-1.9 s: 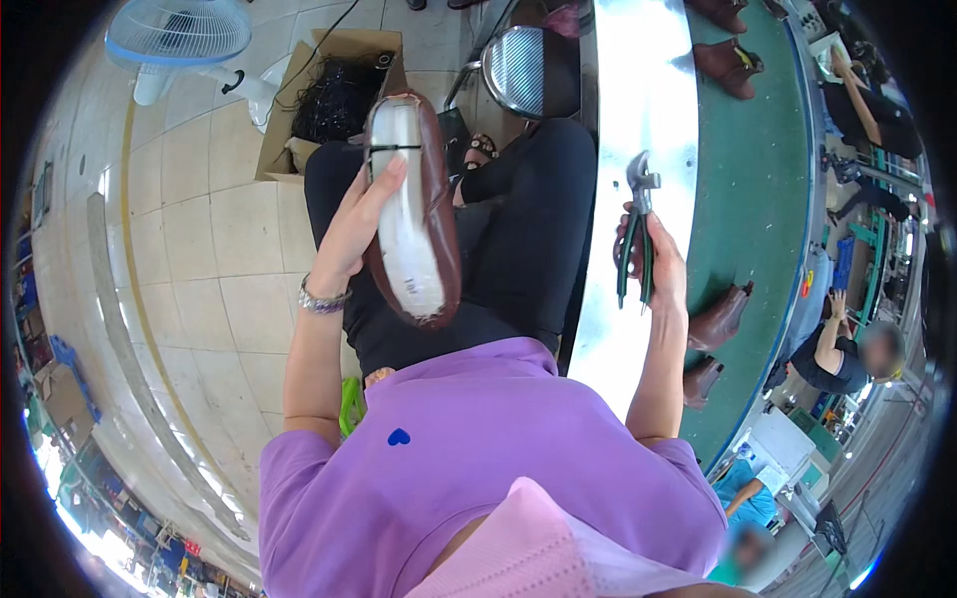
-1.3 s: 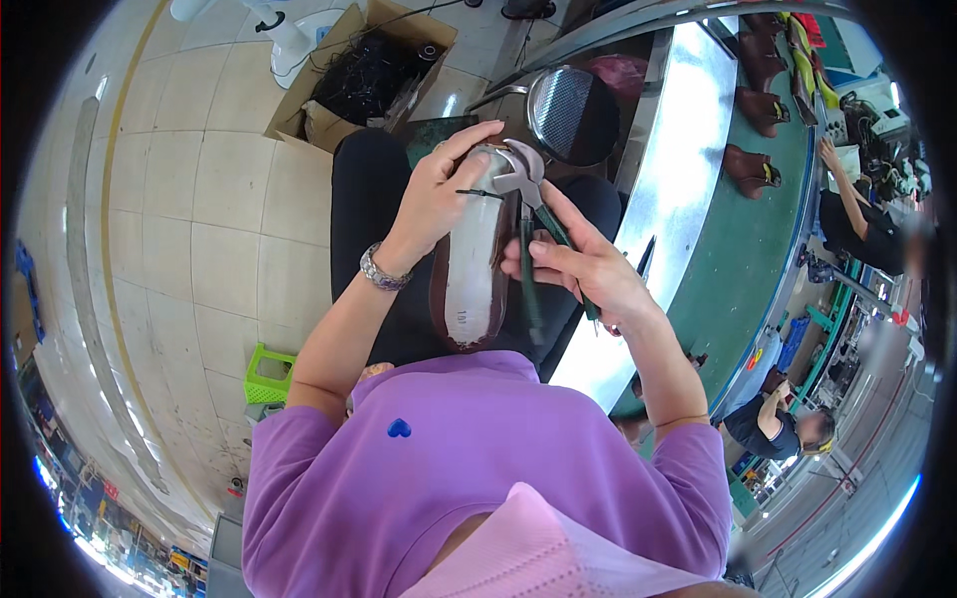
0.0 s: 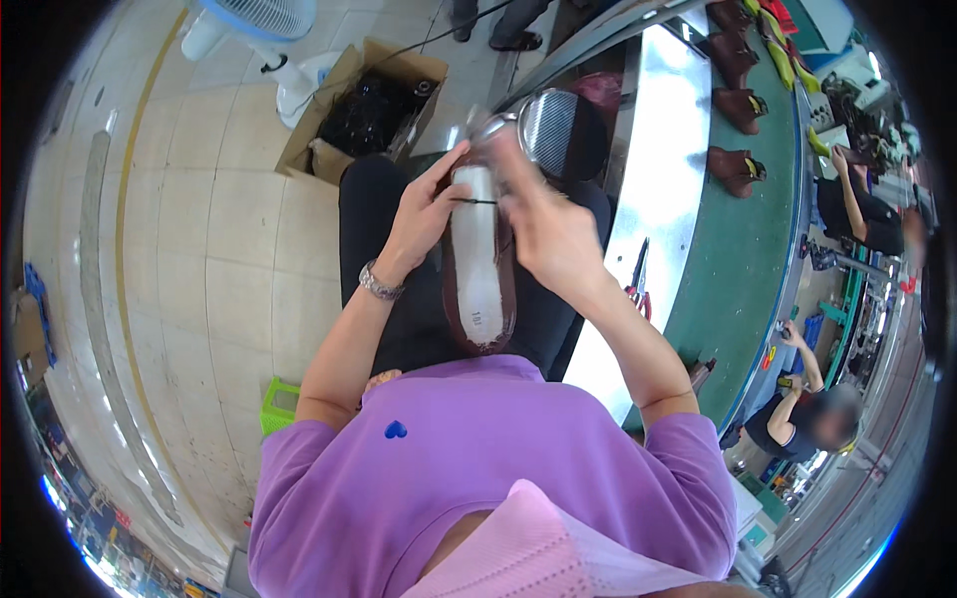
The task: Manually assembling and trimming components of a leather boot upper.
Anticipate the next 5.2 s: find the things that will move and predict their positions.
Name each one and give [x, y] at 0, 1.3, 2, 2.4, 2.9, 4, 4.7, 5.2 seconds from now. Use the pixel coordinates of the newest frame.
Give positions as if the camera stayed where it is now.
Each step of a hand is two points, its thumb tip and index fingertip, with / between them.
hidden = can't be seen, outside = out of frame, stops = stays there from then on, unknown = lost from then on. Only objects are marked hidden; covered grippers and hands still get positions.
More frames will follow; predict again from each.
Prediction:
brown leather boot: [478, 254] [473, 244] [456, 249] [489, 250] [478, 247] [483, 258] [482, 233] [474, 231]
green-handled lasting pliers: [505, 157] [634, 195] [634, 195] [634, 195] [647, 203] [466, 181] [459, 294] [474, 333]
red-handled scissors: [639, 287] [557, 316] [602, 296] [629, 293] stops
black zip tie: [474, 200] [461, 187] [447, 193] [358, 223] hidden hidden hidden hidden
left hand: [464, 190]/[467, 148] [440, 249]/[432, 255] [440, 203]/[447, 182] [359, 213]/[363, 202] [472, 267]/[436, 232] [475, 233]/[468, 195] [471, 303]/[469, 253] [485, 322]/[486, 290]
right hand: [513, 207]/[509, 137] [565, 342]/[532, 334] [575, 300]/[581, 307] [624, 229]/[642, 232] [638, 207]/[633, 189] [501, 214]/[454, 162] [523, 300]/[420, 288] [503, 339]/[427, 344]

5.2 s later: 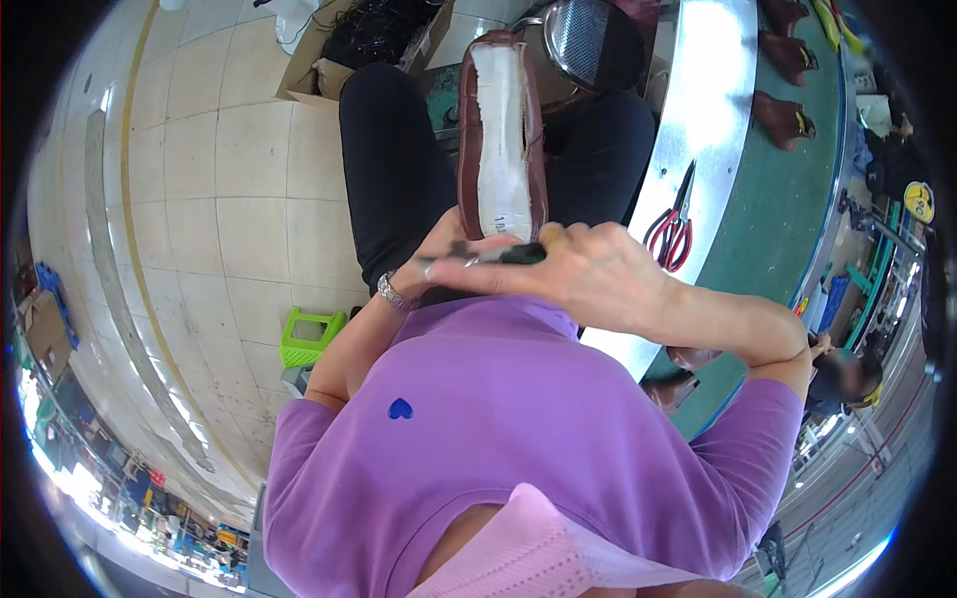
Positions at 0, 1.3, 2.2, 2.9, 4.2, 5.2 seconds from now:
brown leather boot: [501, 142] [552, 86] [544, 86] [561, 93] [485, 145] [495, 169]
green-handled lasting pliers: [501, 256] [649, 107] [654, 62] [575, 60] [566, 196] [680, 177]
left hand: [513, 242]/[515, 207] [553, 121]/[566, 65] [569, 118]/[573, 78] [522, 117]/[535, 69] [444, 60]/[485, 68] unknown
right hand: [534, 263]/[445, 269] [646, 131]/[648, 69] [629, 103]/[663, 37] [598, 122]/[585, 43] [593, 215]/[528, 159] [668, 181]/[688, 167]

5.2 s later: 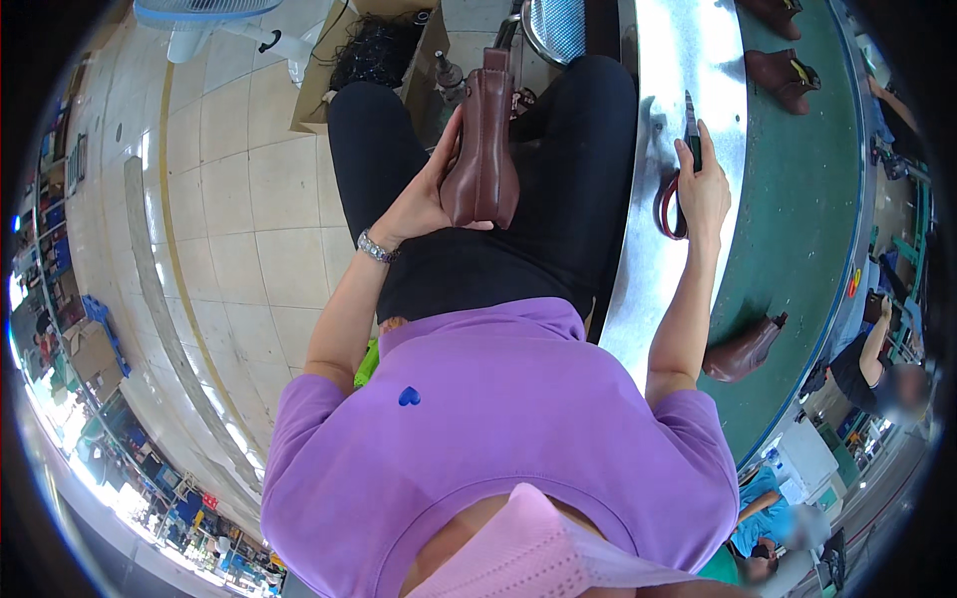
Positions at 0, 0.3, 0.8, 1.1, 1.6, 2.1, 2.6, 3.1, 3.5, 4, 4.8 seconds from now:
brown leather boot: [487, 158] [493, 165] [505, 144] [629, 122] [782, 258] stops
brown leather boot: [781, 78] [781, 78] [781, 78] [781, 78] [781, 78] [786, 113] [482, 156] [415, 165] [452, 152] [472, 144] [499, 139]
green-handled lasting pliers: [692, 138] [685, 124] [698, 142] [698, 142] [698, 142] [698, 142] [698, 142] [712, 132] [567, 98] [516, 98] outside
black zip tie: hidden hidden hidden hidden hidden hidden hidden [388, 126] [441, 98] [461, 107] [481, 95]
right hand: [681, 144]/[700, 126] [664, 142]/[672, 113] [508, 231]/[555, 146] [607, 225]/[694, 163] [756, 106]/[781, 111] [847, 116]/[835, 127] [628, 68]/[641, 54] [708, 137]/[713, 135] [580, 133]/[563, 72] [522, 124]/[510, 66] [517, 60]/[437, 1]

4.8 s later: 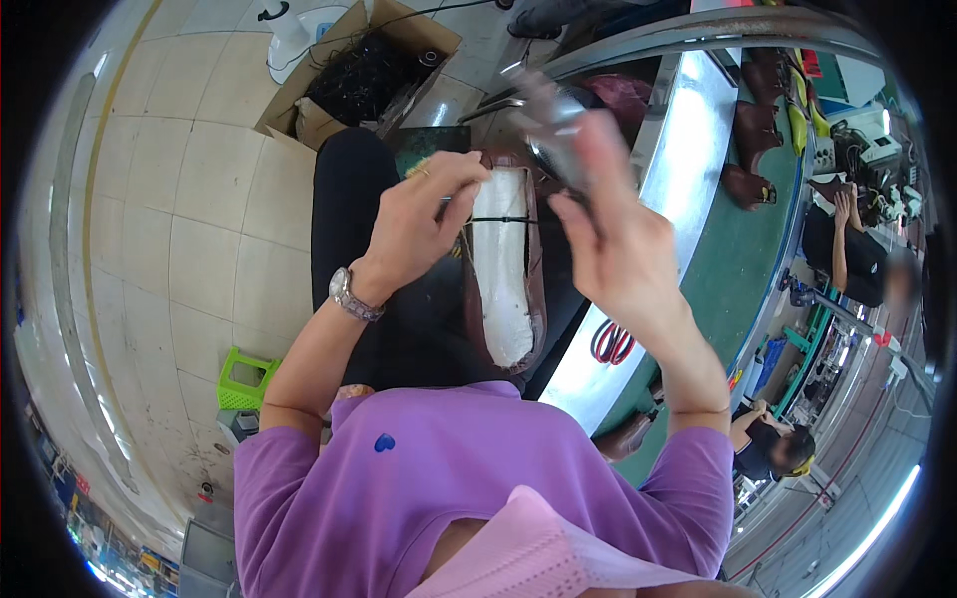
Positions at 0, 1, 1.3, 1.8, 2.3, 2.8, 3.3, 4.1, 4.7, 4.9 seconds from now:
brown leather boot: [504, 266] [481, 266] [479, 268] [474, 259] [467, 252] [439, 242] [492, 253] [473, 256] [460, 255] [460, 255]
green-handled lasting pliers: [561, 142] [548, 242] [547, 240] [538, 151] [528, 180] [651, 244] [651, 244] [651, 244] [653, 230] [655, 242]
red-handled scissors: [615, 332] [615, 332] [615, 332] [615, 332] [615, 332] [615, 312] [599, 351] [588, 362] [599, 362] [599, 362]
black zip tie: [504, 220] [500, 230] [491, 229] [493, 221] [481, 199] [445, 173] [491, 195] [484, 195] [449, 28] hidden
left hand: [470, 193]/[475, 169] [491, 178]/[507, 151] [494, 172]/[503, 155] [488, 169]/[496, 144] [477, 160]/[491, 127] [487, 122]/[493, 120] [485, 249]/[452, 200] [479, 214]/[477, 173] [403, 59]/[399, 29] [433, 138]/[401, 111]
right hand: [560, 215]/[533, 135] [543, 266]/[566, 186] [553, 270]/[564, 187] [575, 215]/[546, 141] [546, 219]/[548, 137] [636, 255]/[650, 251] [595, 387]/[573, 355] [566, 369]/[570, 371] [636, 213]/[662, 222] [651, 223]/[649, 218]

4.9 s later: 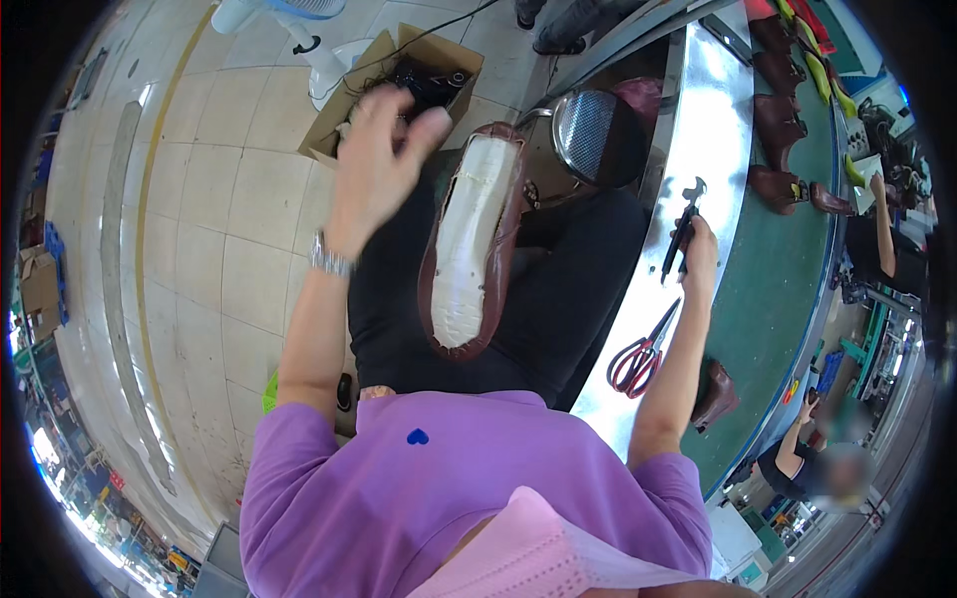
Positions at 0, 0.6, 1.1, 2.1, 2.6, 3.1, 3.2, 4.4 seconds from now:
brown leather boot: [471, 239] [495, 240] [486, 237] [493, 236] [491, 228] [554, 208] [574, 184] [571, 175]
green-handled lasting pliers: [685, 224] [446, 258] [448, 159] [402, 271] [415, 303] [630, 122] [668, 119] [675, 185]
left hand: [438, 132]/[408, 113] [460, 232]/[466, 212] [483, 193]/[489, 165] [491, 305]/[505, 276] [485, 319]/[498, 289] [568, 329]/[579, 276] [578, 194]/[598, 138] [561, 206]/[581, 153]
right hand: [687, 214]/[685, 211] [559, 285]/[511, 223] [555, 195]/[493, 148] [527, 278]/[419, 230] [529, 321]/[423, 299] [618, 101]/[626, 38] [664, 116]/[671, 31] [636, 208]/[647, 159]

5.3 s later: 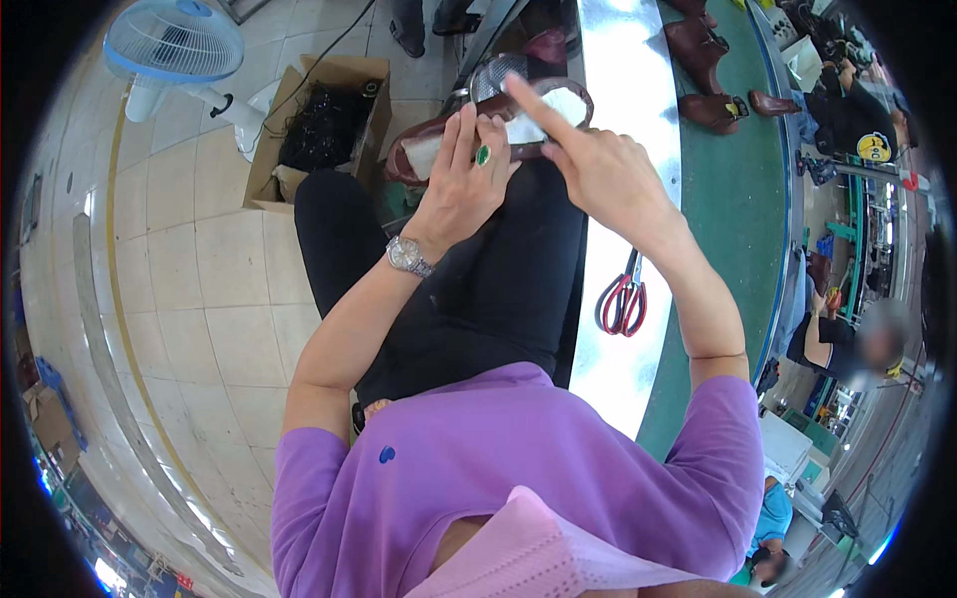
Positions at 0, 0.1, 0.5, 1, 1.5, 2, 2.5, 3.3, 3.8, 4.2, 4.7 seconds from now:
brown leather boot: [490, 132] [492, 133] [493, 127] [503, 129] [442, 226] [420, 233] [450, 250] [466, 239] [471, 294] [512, 170] [737, 253]
green-handled lasting pliers: [523, 105] [554, 96] [561, 88] [485, 120] [597, 178] [543, 147] [515, 253] [507, 284] [639, 214] stops
left hand: [511, 166]/[501, 122] [515, 164]/[506, 122] [475, 165]/[473, 118] [465, 181]/[419, 106] [406, 221]/[369, 132] [441, 226]/[424, 176] [471, 325]/[435, 217] [484, 299]/[456, 241] [464, 327]/[481, 291] [493, 166]/[479, 120] [516, 200]/[516, 166]
right hand: [555, 148]/[529, 73] [554, 146]/[545, 68] [539, 150]/[521, 76] [507, 161]/[472, 86] [591, 210]/[605, 124] [526, 186]/[549, 105] [506, 280]/[519, 219] [542, 313]/[508, 260] [573, 260]/[592, 197] [552, 306]/[605, 246] [703, 187]/[719, 183]

